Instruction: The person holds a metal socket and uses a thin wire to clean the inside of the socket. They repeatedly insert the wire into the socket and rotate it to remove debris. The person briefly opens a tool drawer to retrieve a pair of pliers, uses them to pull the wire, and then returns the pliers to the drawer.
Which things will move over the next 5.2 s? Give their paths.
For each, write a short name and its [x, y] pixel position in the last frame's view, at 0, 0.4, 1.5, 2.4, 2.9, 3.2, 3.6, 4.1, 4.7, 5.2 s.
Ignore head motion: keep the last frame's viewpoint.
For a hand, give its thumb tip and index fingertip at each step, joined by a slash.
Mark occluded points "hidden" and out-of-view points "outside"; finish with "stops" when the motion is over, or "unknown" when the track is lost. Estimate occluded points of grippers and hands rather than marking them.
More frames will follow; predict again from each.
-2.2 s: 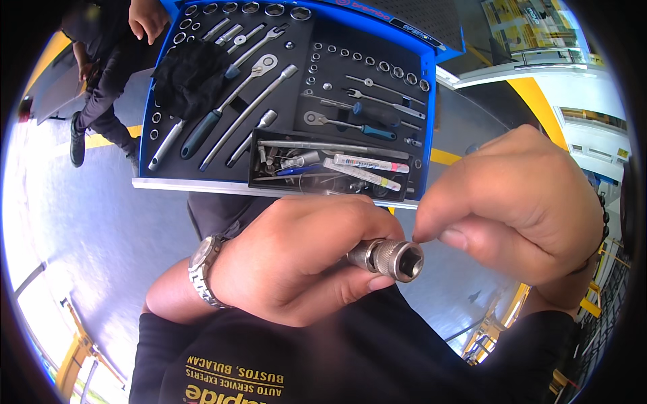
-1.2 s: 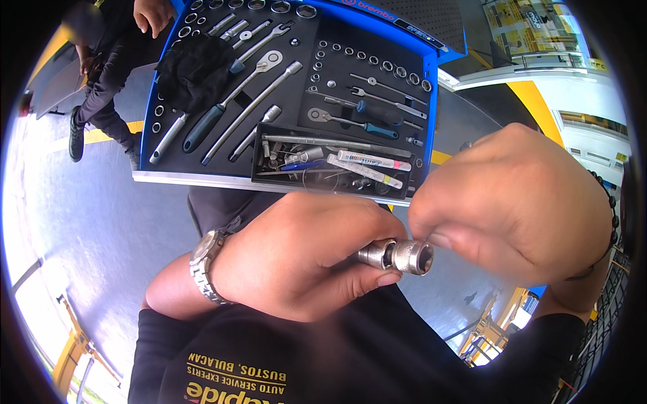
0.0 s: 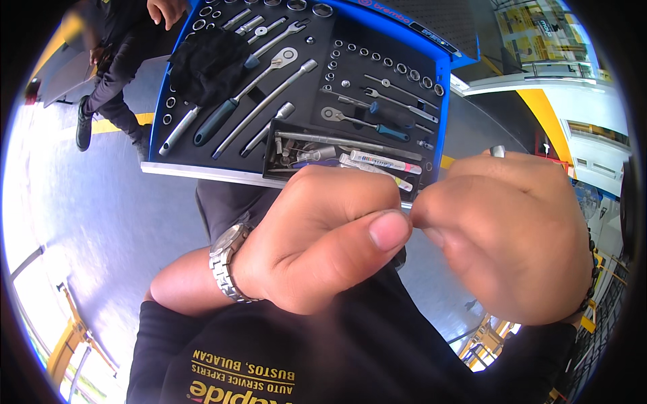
metal swivel socket: hidden [366, 231] [364, 159] [326, 231] [346, 240] [351, 287] [361, 317] [371, 325] [382, 292] [366, 289]
thin metal wire: hidden hidden hidden [419, 214] [413, 240] [390, 259] [376, 282] [382, 304] [391, 265] hidden
left hand: [394, 221]/[366, 241] [397, 243]/[382, 242] [339, 134]/[372, 162] [318, 325]/[362, 199] [374, 267]/[387, 270] [374, 264]/[354, 280] [392, 283]/[339, 299] [369, 289]/[335, 314] [361, 272]/[355, 292] [355, 268]/[341, 286]
right hand: [444, 231]/[422, 209] [440, 245]/[418, 226] [397, 189]/[391, 186] [428, 229]/[425, 203] [421, 237]/[424, 222] [407, 256]/[419, 244] [396, 276]/[403, 278] [390, 290]/[397, 306] [410, 292]/[409, 274] [406, 287]/[398, 273]

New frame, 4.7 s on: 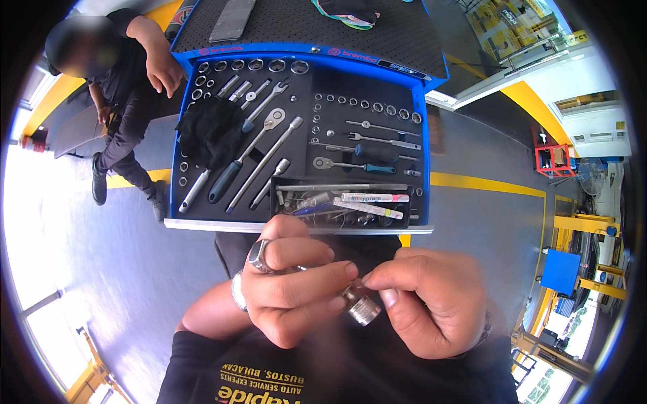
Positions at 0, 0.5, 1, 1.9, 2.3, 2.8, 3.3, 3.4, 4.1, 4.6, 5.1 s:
metal swivel socket: [360, 304] [349, 303] [315, 253] [285, 270] [265, 242] [296, 220] [266, 232] [262, 231] [241, 240] [238, 234] [244, 222]
thin metal wire: [361, 282] hidden hidden hidden hidden hidden hidden hidden [275, 261] [281, 257] [283, 263]
left hand: [345, 291]/[334, 303] [342, 289]/[325, 300] [324, 264]/[302, 231] [266, 307]/[287, 231] [205, 265]/[289, 227] [238, 243]/[311, 210] [213, 284]/[282, 210] [214, 276]/[280, 210] [194, 285]/[259, 219] [164, 246]/[259, 227] [171, 232]/[262, 221]
right hand: [383, 302]/[372, 286] [377, 298]/[364, 286] [355, 248]/[343, 248] [320, 282]/[315, 267] [315, 272]/[326, 265] [326, 258]/[330, 246] [307, 257]/[311, 245] [306, 250]/[310, 241] [299, 289]/[311, 287] [316, 275]/[326, 273] [312, 268]/[330, 281]

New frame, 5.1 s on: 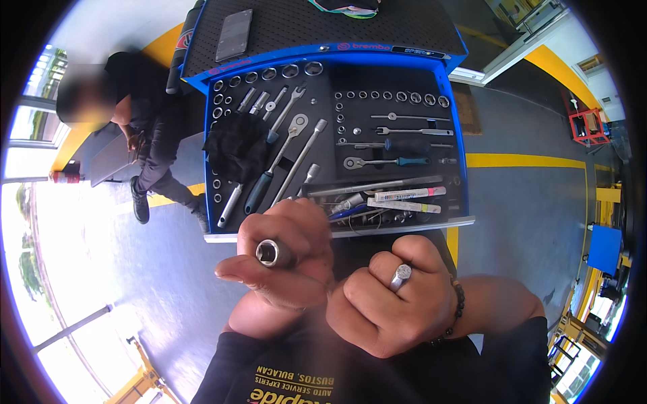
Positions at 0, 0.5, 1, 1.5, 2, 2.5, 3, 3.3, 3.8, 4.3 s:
metal swivel socket: [274, 254] [299, 232] [369, 231] [387, 243] [392, 226] [394, 216] [394, 233] [401, 228] [401, 249] [404, 256]
thin metal wire: [319, 286] [337, 260] [394, 252] [405, 261] [418, 262] [421, 270] [423, 277] [423, 278] [423, 293] [424, 295]
left hand: [201, 272]/[294, 247] [232, 257]/[325, 226] [393, 275]/[387, 214] [401, 284]/[400, 235] [404, 270]/[405, 218] [408, 252]/[405, 210] [404, 274]/[406, 230] [409, 274]/[412, 234] [404, 296]/[408, 241] [414, 307]/[411, 242]
right hand: [350, 290]/[368, 302] [365, 274]/[386, 278] [404, 255]/[418, 254] [417, 270]/[419, 266] [413, 267]/[420, 263] [412, 251]/[418, 238] [422, 290]/[427, 298] [411, 288]/[432, 295] [416, 288]/[436, 299] [412, 304]/[441, 307]

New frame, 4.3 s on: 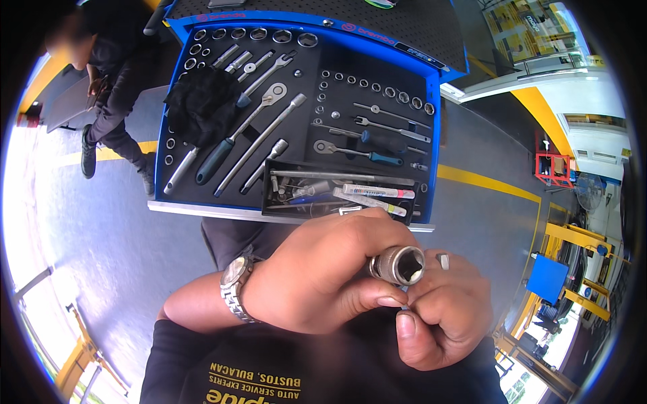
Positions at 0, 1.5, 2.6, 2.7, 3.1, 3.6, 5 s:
metal swivel socket: [397, 266] [400, 257] [383, 254] [381, 254] [397, 260] [399, 258] [379, 257]
thin metal wire: [405, 306] [431, 277] hidden hidden hidden hidden [407, 246]
left hand: [402, 320]/[409, 252] [398, 306]/[432, 199] [396, 270]/[403, 225] [394, 271]/[401, 226] [395, 278]/[407, 232] [406, 275]/[397, 244] [376, 282]/[388, 242]
right hand: [392, 314]/[422, 319] [417, 275]/[428, 258] [423, 246]/[404, 244] [422, 245]/[404, 245] [427, 247]/[416, 249] [421, 248]/[431, 259] [413, 238]/[401, 241]

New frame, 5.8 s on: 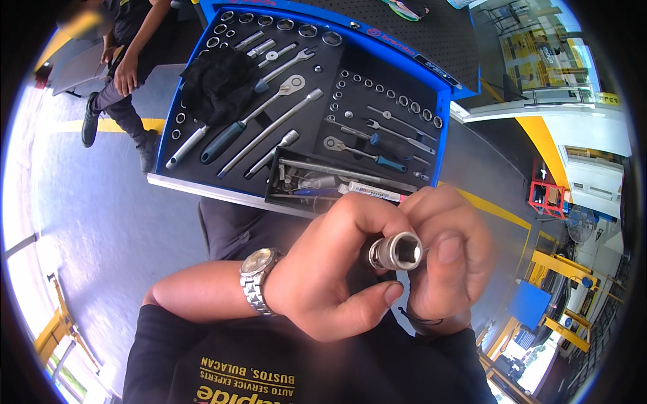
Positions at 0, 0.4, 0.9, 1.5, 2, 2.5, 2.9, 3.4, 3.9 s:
metal swivel socket: [395, 251] [396, 261] [389, 256] [375, 238] [397, 250] [385, 250] [392, 250] [396, 265] [393, 260]
thin metal wire: [426, 250] [418, 284] [406, 322] [410, 260] [390, 301] [380, 293] [400, 273] [424, 273] [419, 273]
left hand: [391, 290]/[400, 231] [396, 297]/[398, 235] [383, 307]/[405, 251] [393, 270]/[392, 216] [394, 296]/[405, 237] [368, 268]/[402, 249] [373, 262]/[400, 234] [410, 290]/[417, 262] [413, 286]/[409, 248]
right hand: [436, 236]/[416, 240] [423, 280]/[420, 262] [395, 307]/[402, 292] [433, 265]/[407, 286] [388, 300]/[406, 305] [384, 292]/[398, 299] [404, 288]/[420, 292] [431, 276]/[441, 280] [425, 277]/[432, 280]

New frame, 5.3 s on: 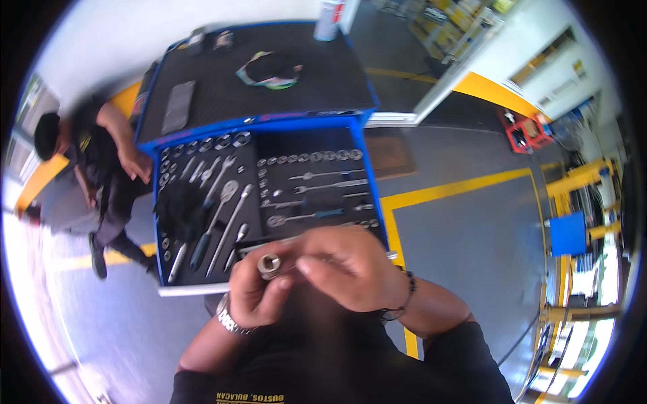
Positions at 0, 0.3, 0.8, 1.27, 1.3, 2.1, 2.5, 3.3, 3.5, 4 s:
metal swivel socket: [270, 266] [281, 275] [280, 299] [272, 313] [271, 311] [286, 311] [297, 333] [303, 331] [309, 331] [299, 315]
thin metal wire: hidden [294, 288] [300, 322] [298, 332] [297, 330] [306, 306] [309, 316] [311, 303] [312, 302] hidden
left hand: [285, 282]/[282, 245] [303, 304]/[295, 248] [295, 340]/[300, 256] [257, 331]/[302, 273] [257, 332]/[299, 270] [286, 338]/[299, 266] [303, 335]/[300, 274] [313, 335]/[305, 323] [313, 338]/[305, 318] [285, 343]/[300, 303]
right hand: [307, 263]/[301, 263] [307, 288]/[308, 288] [309, 324]/[316, 323] [305, 331]/[323, 333] [305, 329]/[322, 331] [324, 309]/[330, 301] [320, 311]/[326, 301] [308, 299]/[333, 295] [309, 306]/[330, 300] [311, 313]/[311, 309]

